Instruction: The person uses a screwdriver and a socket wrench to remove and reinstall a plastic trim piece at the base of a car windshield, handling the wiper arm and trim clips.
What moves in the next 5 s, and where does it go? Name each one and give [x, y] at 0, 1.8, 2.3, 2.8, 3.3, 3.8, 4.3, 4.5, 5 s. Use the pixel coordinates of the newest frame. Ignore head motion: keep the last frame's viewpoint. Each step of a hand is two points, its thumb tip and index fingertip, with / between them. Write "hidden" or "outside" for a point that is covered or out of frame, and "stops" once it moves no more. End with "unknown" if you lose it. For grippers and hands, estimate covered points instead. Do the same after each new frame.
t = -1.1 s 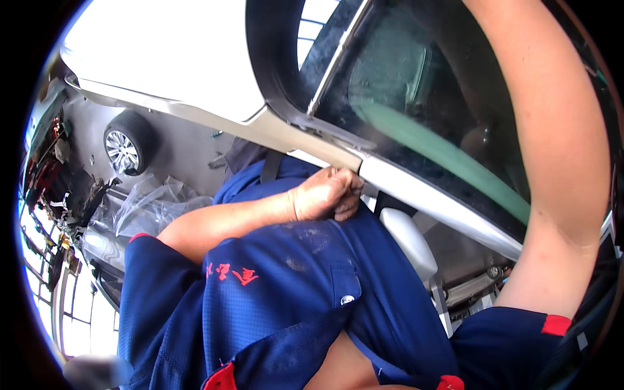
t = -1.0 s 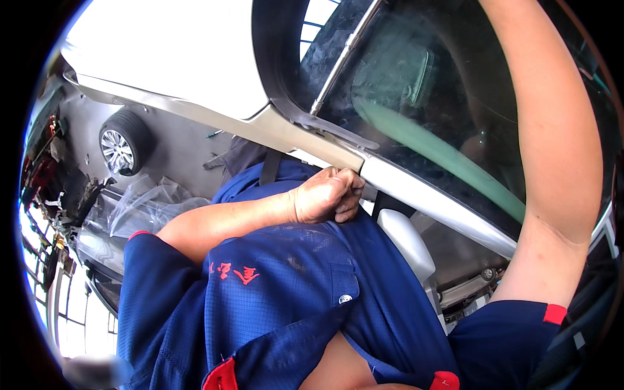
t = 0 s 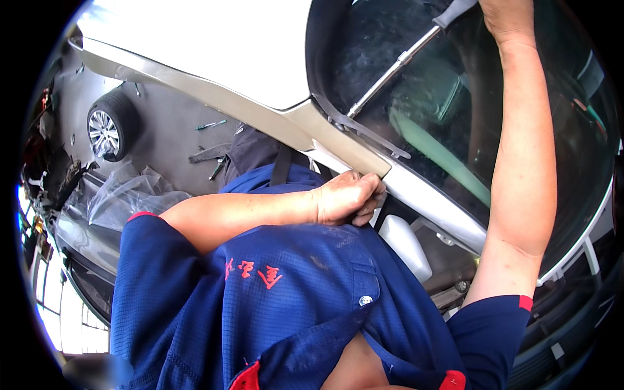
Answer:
green-handled ratchet wrench with long socket extension: [406, 58] hidden [381, 338] [386, 341] [391, 336] [383, 323] [378, 322] [373, 324] [367, 317]
left hand: [383, 185]/[382, 198] [367, 178]/[373, 191] [340, 192]/[339, 184] [350, 204]/[347, 200] [342, 211]/[342, 206] [346, 214]/[344, 210] [338, 204]/[338, 199] [338, 206]/[336, 202] [335, 198]/[337, 193]

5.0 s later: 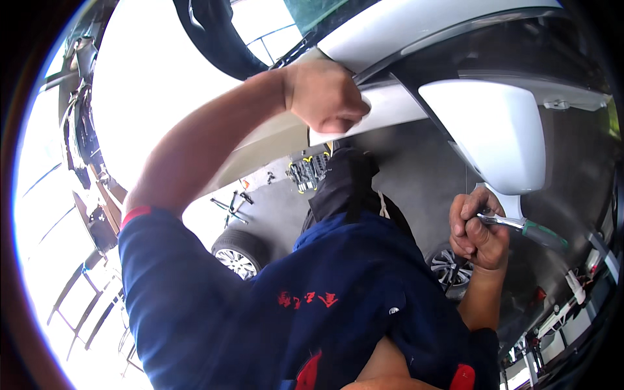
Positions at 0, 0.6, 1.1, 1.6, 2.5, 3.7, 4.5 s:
green-handled ratchet wrench with long socket extension: [515, 223] [499, 207] [432, 166] [401, 122] [404, 121] [409, 127] [420, 198]
left hand: [349, 119]/[340, 112] [354, 137]/[345, 123] [360, 143]/[344, 130] [242, 84]/[252, 65] [245, 95]/[256, 80] [286, 71]/[289, 58] [291, 85]/[282, 61]
right hand: [479, 222]/[470, 215] [452, 214]/[448, 206] [375, 158]/[388, 174] [344, 128]/[343, 128] [348, 130]/[348, 132] [346, 132]/[347, 134] [375, 187]/[375, 190]

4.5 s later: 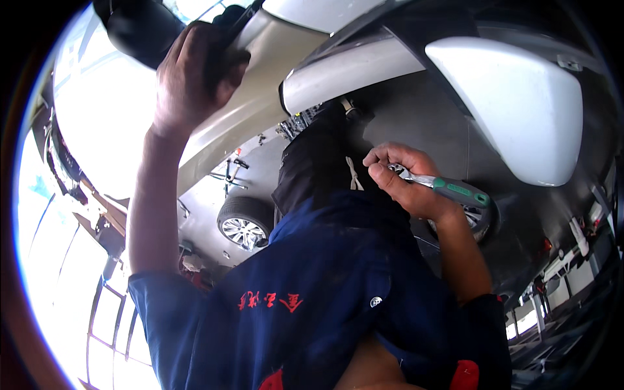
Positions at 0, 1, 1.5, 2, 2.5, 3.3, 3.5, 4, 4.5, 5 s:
green-handled ratchet wrench with long socket extension: [429, 181] [428, 210] [426, 207] [422, 207] [413, 203] [435, 185] [433, 177] [420, 173] [417, 177] [403, 101]
left hand: [243, 59]/[224, 31] [288, 117]/[289, 75] [300, 87]/[321, 40] [246, 134]/[254, 92] [241, 91]/[281, 60] [187, 94]/[165, 60] [196, 87]/[183, 51] [201, 93]/[187, 53] [208, 93]/[183, 69] [260, 122]/[239, 126]
right hand: [373, 171]/[373, 171] [398, 208]/[397, 205] [397, 202]/[397, 201] [393, 201]/[394, 200] [388, 200]/[389, 202] [412, 191]/[420, 190] [410, 185]/[420, 187] [392, 179]/[400, 184] [389, 179]/[397, 181] [323, 87]/[333, 73]

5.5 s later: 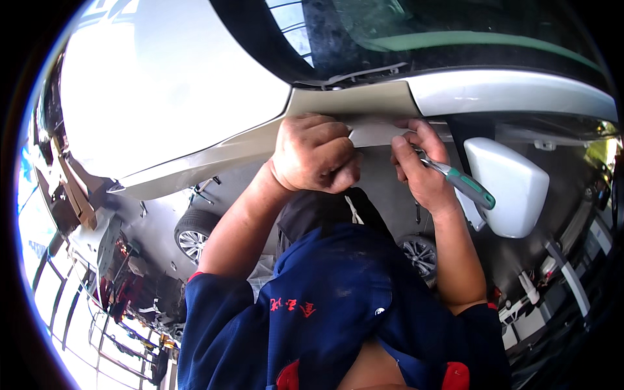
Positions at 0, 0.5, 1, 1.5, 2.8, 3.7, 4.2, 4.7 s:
green-handled ratchet wrench with long socket extension: [445, 170] [451, 155] [455, 155] [457, 149] [459, 146] [445, 153] stops
left hand: [349, 157]/[337, 154] [355, 136]/[337, 138] [343, 69]/[325, 63] [330, 60]/[317, 35] [397, 81]/[367, 30] [364, 74]/[336, 55] [351, 50]/[325, 33] [347, 144]/[323, 106]
right hand: [395, 140]/[396, 129] [400, 116]/[395, 133] [399, 118]/[394, 130] [404, 120]/[397, 120] [404, 108]/[398, 126] [401, 115]/[393, 135] stops

